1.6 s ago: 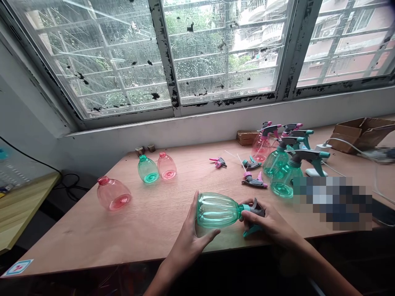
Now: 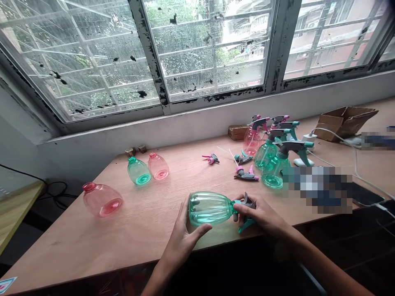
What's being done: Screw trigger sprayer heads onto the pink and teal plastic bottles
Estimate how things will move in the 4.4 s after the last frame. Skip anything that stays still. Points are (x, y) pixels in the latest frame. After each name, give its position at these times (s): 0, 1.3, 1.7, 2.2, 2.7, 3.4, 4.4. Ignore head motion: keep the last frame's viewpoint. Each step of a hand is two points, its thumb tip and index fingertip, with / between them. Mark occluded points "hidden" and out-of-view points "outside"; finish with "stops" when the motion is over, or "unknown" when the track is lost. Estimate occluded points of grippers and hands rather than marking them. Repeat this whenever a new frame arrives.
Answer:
teal spray bottle with grey and teal trigger head: (218, 209) (204, 215) (215, 139) (232, 138) stops
pink translucent plastic bottle: (158, 166) (158, 166) (158, 166) (158, 166) (158, 166) (158, 166) (194, 207)
pink and grey trigger sprayer head: (212, 159) (212, 159) (212, 159) (212, 159) (212, 159) (211, 159) (219, 196)
left hand: (209, 221)/(193, 192) (204, 238)/(175, 196) (213, 235)/(200, 197) (212, 236)/(206, 204) (210, 233)/(204, 204) (162, 165)/(148, 150) (203, 216)/(185, 188)
right hand: (234, 205)/(234, 207) (237, 204)/(232, 203) (220, 126)/(220, 123) (228, 124)/(231, 120) (227, 126)/(232, 115) (211, 155)/(211, 147) (225, 214)/(212, 199)

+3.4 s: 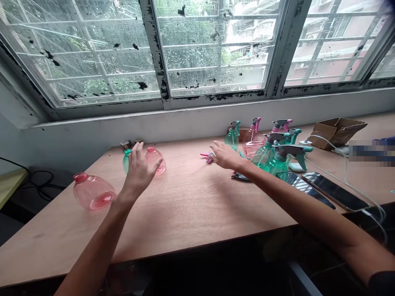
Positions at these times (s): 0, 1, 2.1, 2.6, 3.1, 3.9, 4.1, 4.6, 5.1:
pink translucent plastic bottle: (156, 161) (191, 204) (185, 197) (182, 200) (174, 203) (199, 205) (203, 205) (206, 205) (206, 207)
pink and grey trigger sprayer head: (209, 157) (216, 194) (230, 201) (243, 195) (249, 203) (240, 203) stops
left hand: (161, 160)/(146, 143) (200, 213)/(183, 184) (173, 194)/(175, 190) (157, 191)/(165, 187) (148, 193)/(154, 189) (175, 197)/(181, 187) (186, 203)/(187, 189) (197, 213)/(191, 191) (199, 223)/(187, 189)
right hand: (210, 153)/(210, 145) (222, 212)/(210, 197) (224, 201)/(223, 192) (232, 197)/(233, 188) (239, 195)/(237, 195) (231, 203)/(230, 198) stops

